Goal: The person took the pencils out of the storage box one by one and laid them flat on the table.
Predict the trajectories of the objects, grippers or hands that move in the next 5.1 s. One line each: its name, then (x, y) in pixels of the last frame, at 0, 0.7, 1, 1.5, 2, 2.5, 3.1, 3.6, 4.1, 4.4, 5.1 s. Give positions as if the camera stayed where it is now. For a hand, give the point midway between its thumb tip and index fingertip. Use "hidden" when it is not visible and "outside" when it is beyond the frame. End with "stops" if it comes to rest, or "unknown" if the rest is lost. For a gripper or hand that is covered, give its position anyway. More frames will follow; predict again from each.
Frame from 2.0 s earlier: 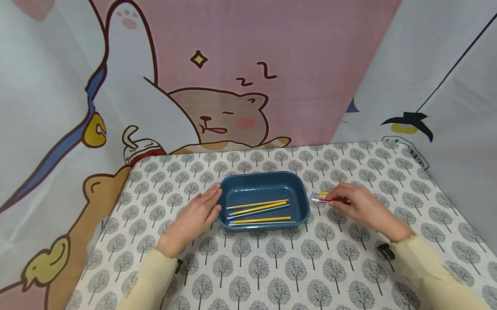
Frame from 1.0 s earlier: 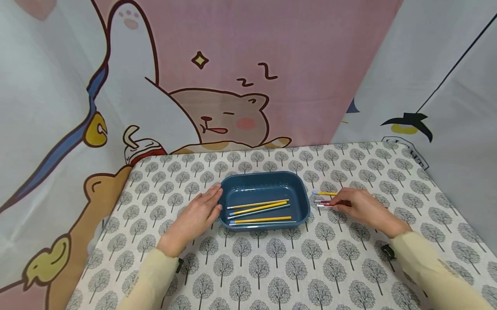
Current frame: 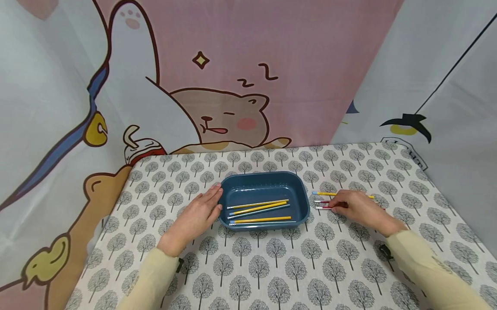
red pencil with white tip: (327, 208) (327, 209) (327, 209) (328, 209) (356, 207) stops
right hand: (337, 210) (336, 211) (336, 211) (339, 208) (341, 199) (327, 192) (299, 188) (274, 192) (254, 192) (246, 191) (239, 196)

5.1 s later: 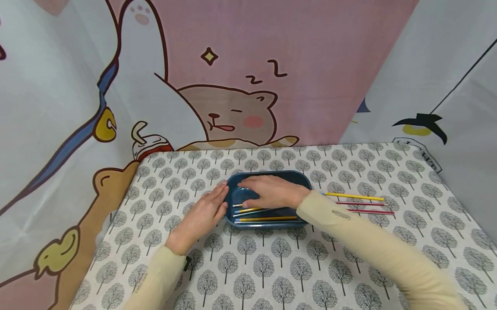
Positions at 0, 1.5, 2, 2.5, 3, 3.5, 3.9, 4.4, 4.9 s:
yellow pencil with white tip: (238, 205) (238, 205) (247, 207) (246, 207) (247, 201) (248, 192) (249, 183) (253, 177) (262, 176)
right hand: (245, 195) (254, 208) (256, 209) (256, 210) (256, 202) (256, 193) (258, 185) (261, 179) (271, 180)

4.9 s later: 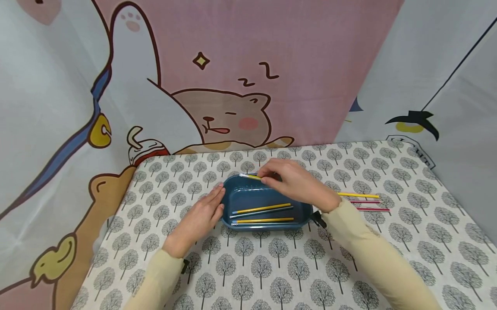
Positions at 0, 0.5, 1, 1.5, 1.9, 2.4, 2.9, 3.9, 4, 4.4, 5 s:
yellow pencil with white tip: (254, 177) (270, 178) (283, 179) (298, 182) (312, 186) (324, 195) (329, 203) (331, 211) stops
right hand: (265, 180) (282, 183) (296, 184) (312, 186) (325, 191) (336, 200) (342, 207) (346, 214) stops

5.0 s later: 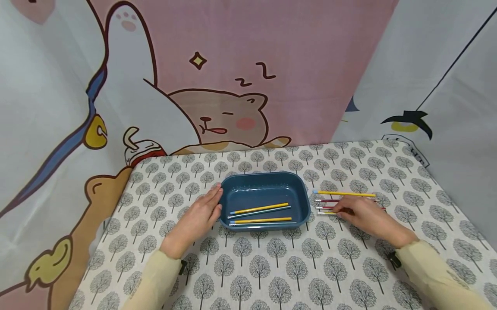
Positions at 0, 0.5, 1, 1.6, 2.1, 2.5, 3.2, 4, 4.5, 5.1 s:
yellow pencil with white tip: (330, 214) (330, 214) (330, 215) (330, 216) (330, 216) (358, 218) stops
right hand: (341, 214) (340, 215) (340, 216) (340, 216) (342, 215) (345, 209) (330, 193) (283, 192) (261, 197) (245, 200)

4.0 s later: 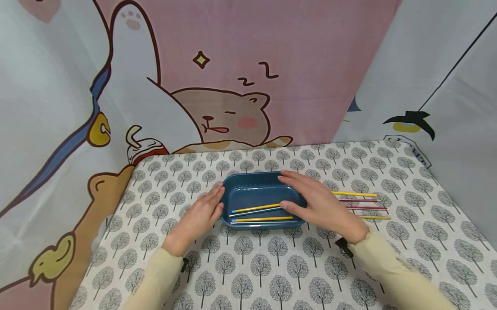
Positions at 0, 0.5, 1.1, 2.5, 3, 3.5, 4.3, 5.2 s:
yellow pencil with blue eraser: (261, 208) (261, 208) (261, 208) (261, 208) (247, 211) (248, 211) (247, 207) (249, 196)
right hand: (285, 191) (262, 196) (246, 199) (250, 210) (253, 212) (255, 213) (255, 208) (257, 197)

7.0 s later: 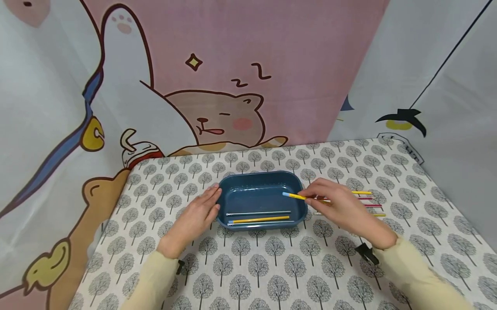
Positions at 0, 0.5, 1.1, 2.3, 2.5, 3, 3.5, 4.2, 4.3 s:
yellow pencil with blue eraser: (299, 197) (315, 203) (328, 209) (331, 217) stops
right hand: (310, 200) (325, 205) (336, 212) (342, 219) stops

